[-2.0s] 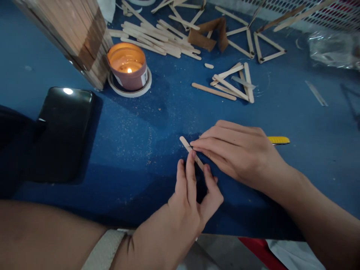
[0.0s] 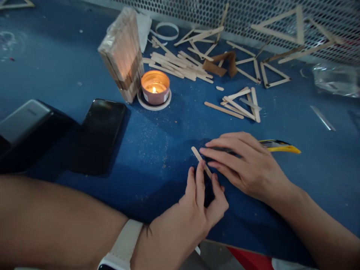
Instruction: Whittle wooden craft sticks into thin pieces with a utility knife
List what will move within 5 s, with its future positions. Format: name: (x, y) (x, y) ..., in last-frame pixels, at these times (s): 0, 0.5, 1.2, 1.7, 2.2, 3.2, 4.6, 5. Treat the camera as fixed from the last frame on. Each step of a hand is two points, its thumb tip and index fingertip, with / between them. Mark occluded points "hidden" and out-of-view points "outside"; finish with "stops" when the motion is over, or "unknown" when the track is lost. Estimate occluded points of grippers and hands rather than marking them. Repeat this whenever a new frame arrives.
left hand: (214, 201)/(221, 181) (213, 204)/(222, 185) (213, 205)/(220, 185) (209, 204)/(218, 189) (199, 218)/(216, 190) (193, 215)/(221, 191) (194, 213)/(224, 194) (192, 216)/(225, 194)
right hand: (210, 160)/(200, 151) (213, 153)/(202, 147) (207, 158)/(202, 150) (89, 150)/(138, 170) (73, 148)/(136, 163) (71, 148)/(135, 164) (72, 154)/(134, 161) (63, 145)/(133, 164)

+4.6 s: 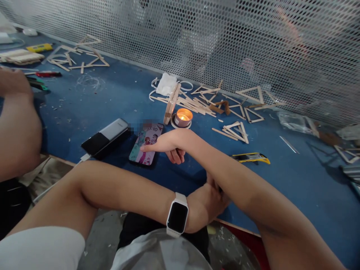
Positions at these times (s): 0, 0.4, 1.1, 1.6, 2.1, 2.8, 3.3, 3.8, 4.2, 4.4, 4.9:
left hand: (211, 208)/(232, 192) (209, 212)/(232, 193) (212, 210)/(228, 189) (209, 214)/(227, 191) (214, 213)/(229, 191) (220, 206)/(230, 190) (224, 202)/(231, 192) stops
right hand: (138, 151)/(167, 163) (139, 144)/(170, 164) (138, 153)/(167, 164) (141, 146)/(171, 164) (139, 156)/(170, 164) (157, 155)/(175, 155) (151, 149)/(152, 129) (150, 149)/(152, 131) (153, 150)/(157, 132) stops

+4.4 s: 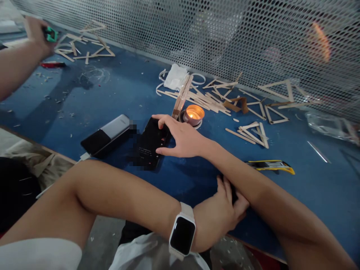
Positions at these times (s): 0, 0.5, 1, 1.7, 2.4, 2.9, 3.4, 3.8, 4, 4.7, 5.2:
right hand: (158, 150)/(162, 131) (159, 151)/(160, 133) (164, 150)/(158, 134) (162, 150)/(154, 132) (162, 147)/(160, 129) (163, 148)/(160, 128) (163, 148)/(159, 128) (164, 149)/(156, 131) (163, 149)/(156, 134) (163, 148)/(161, 122) (163, 148)/(160, 123)

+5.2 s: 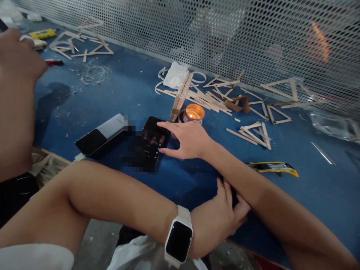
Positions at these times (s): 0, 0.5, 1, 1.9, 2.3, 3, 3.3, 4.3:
yellow and black utility knife: (271, 168) (264, 168) (257, 168) (277, 174) (280, 174) (273, 175) (274, 175) (277, 178)
left hand: (239, 221)/(243, 207) (236, 215)/(242, 200) (235, 213)/(244, 199) (238, 216)/(245, 198) (239, 215)/(246, 197) (234, 215)/(243, 198) (234, 214)/(243, 198) (236, 212)/(245, 198)
right hand: (161, 149)/(158, 123) (217, 159)/(210, 145) (253, 166)/(242, 166) (251, 173)/(236, 169) (253, 176)/(236, 169) (243, 175)/(232, 171) (249, 173)/(234, 170) (249, 174)/(233, 169)

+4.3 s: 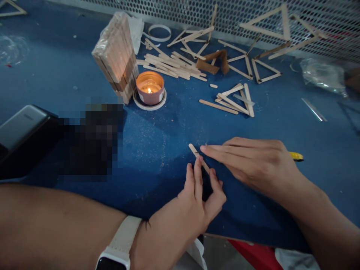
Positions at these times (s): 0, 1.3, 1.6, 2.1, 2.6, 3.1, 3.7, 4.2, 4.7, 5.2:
yellow and black utility knife: (253, 154) (252, 156) (247, 154) (246, 154) (244, 153) (241, 153) (243, 153) (240, 154) (242, 155) (245, 153)
right hand: (222, 154)/(203, 151) (217, 155)/(205, 152) (214, 155)/(202, 150) (207, 156)/(199, 154) (207, 154)/(200, 152) (208, 154)/(199, 152) (208, 154)/(198, 150) (206, 154)/(194, 150) stops

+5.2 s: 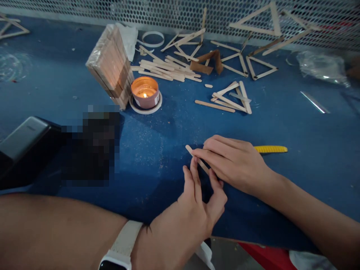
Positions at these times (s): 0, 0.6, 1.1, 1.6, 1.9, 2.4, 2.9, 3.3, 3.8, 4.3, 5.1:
right hand: (205, 153)/(190, 152) (206, 154)/(193, 151) (205, 155)/(195, 152) (203, 154)/(192, 151) (206, 154)/(196, 152) (204, 154)/(192, 150) (204, 154)/(189, 150) (208, 153)/(198, 155) (203, 152)/(188, 154) (206, 153)/(197, 157) (207, 153)/(198, 153)

